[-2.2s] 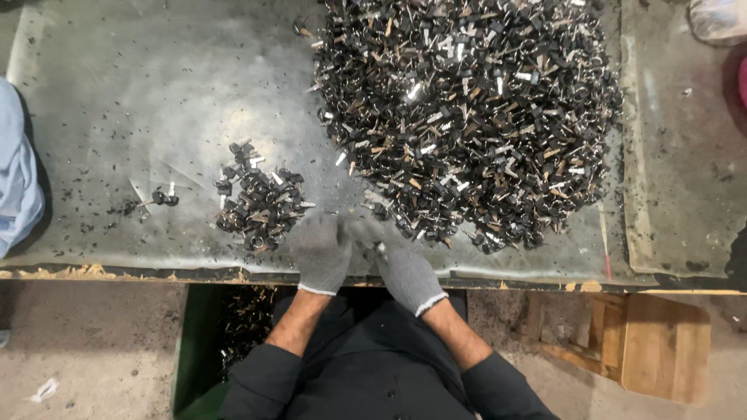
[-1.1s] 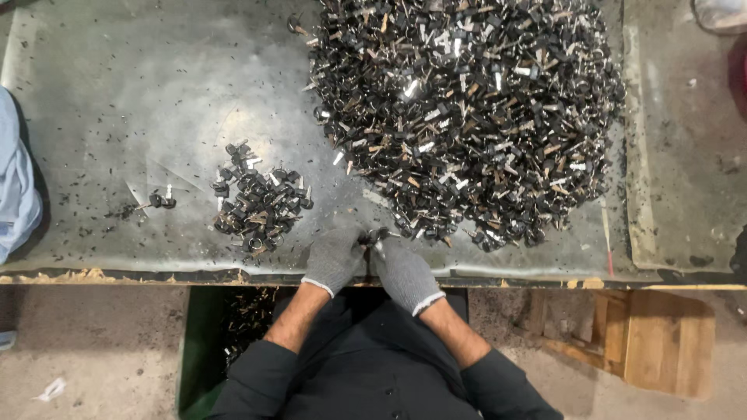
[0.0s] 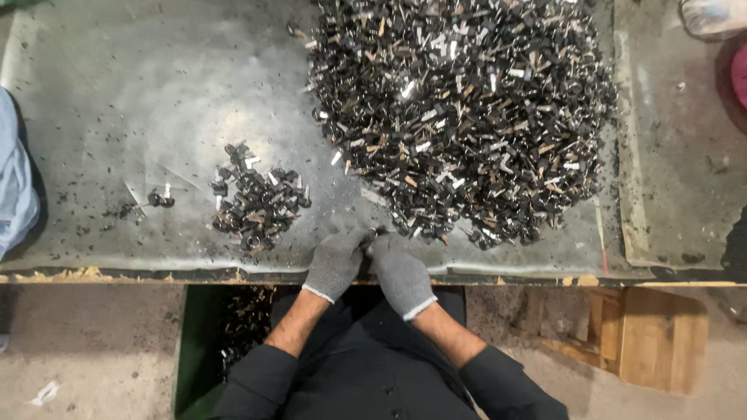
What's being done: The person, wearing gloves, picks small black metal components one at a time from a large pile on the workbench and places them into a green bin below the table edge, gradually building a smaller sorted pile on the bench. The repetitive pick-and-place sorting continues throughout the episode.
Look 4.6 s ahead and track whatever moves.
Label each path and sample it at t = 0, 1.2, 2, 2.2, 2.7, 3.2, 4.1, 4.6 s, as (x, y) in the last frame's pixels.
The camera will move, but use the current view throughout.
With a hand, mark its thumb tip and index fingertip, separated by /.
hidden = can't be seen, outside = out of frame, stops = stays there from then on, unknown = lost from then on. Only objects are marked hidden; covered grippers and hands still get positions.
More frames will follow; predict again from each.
left hand: (355, 246)/(368, 231) (369, 234)/(376, 222) (361, 243)/(359, 216) (361, 247)/(360, 229) (362, 243)/(362, 223) (357, 247)/(366, 234) (360, 251)/(355, 254) (361, 247)/(357, 248)
right hand: (384, 256)/(383, 246) (369, 269)/(377, 259) (381, 257)/(383, 248) (377, 250)/(379, 244) (376, 247)/(380, 228) (377, 259)/(381, 249) (375, 258)/(390, 226) (376, 249)/(384, 237)

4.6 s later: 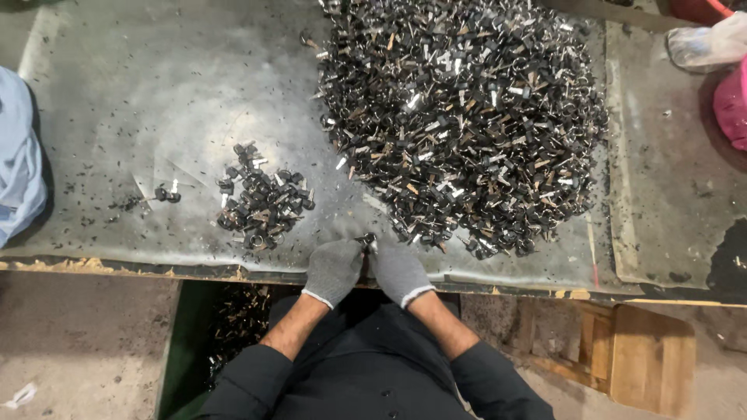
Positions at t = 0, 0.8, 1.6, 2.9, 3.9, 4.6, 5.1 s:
black-headed key set: (366, 240) (368, 245) (190, 252) stops
black-headed key set: hidden hidden (376, 205) (372, 240) (376, 233) (375, 238) (377, 246)
left hand: (359, 253)/(355, 254) (359, 258)/(356, 259) (380, 203)/(383, 191) (364, 249)/(368, 238) (359, 245)/(374, 231) (361, 255)/(361, 252) (366, 256)/(362, 257)
right hand: (374, 256)/(382, 245) (363, 270)/(373, 258) (374, 270)/(383, 243) (381, 252)/(383, 246) (382, 248)/(384, 238) (378, 259)/(385, 242) (383, 255)/(389, 245)

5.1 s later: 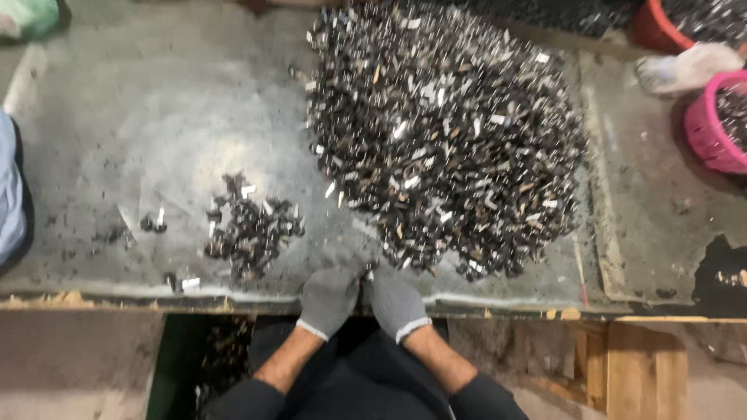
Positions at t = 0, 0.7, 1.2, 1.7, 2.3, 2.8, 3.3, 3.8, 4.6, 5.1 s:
left hand: (357, 281)/(353, 282) (361, 274)/(369, 257) (351, 278)/(351, 267) (353, 272)/(352, 269) (352, 270)/(352, 264) (353, 272)/(354, 264) (343, 274)/(350, 256) (346, 282)/(343, 279) (348, 278)/(343, 277) (387, 248)/(383, 236)
right hand: (375, 279)/(380, 270) (369, 297)/(374, 292) (366, 289)/(374, 261) (370, 289)/(372, 275) (372, 283)/(371, 269) (375, 280)/(377, 257) (371, 290)/(370, 280) (365, 283)/(369, 262) (360, 285)/(373, 276) (372, 303)/(375, 287)

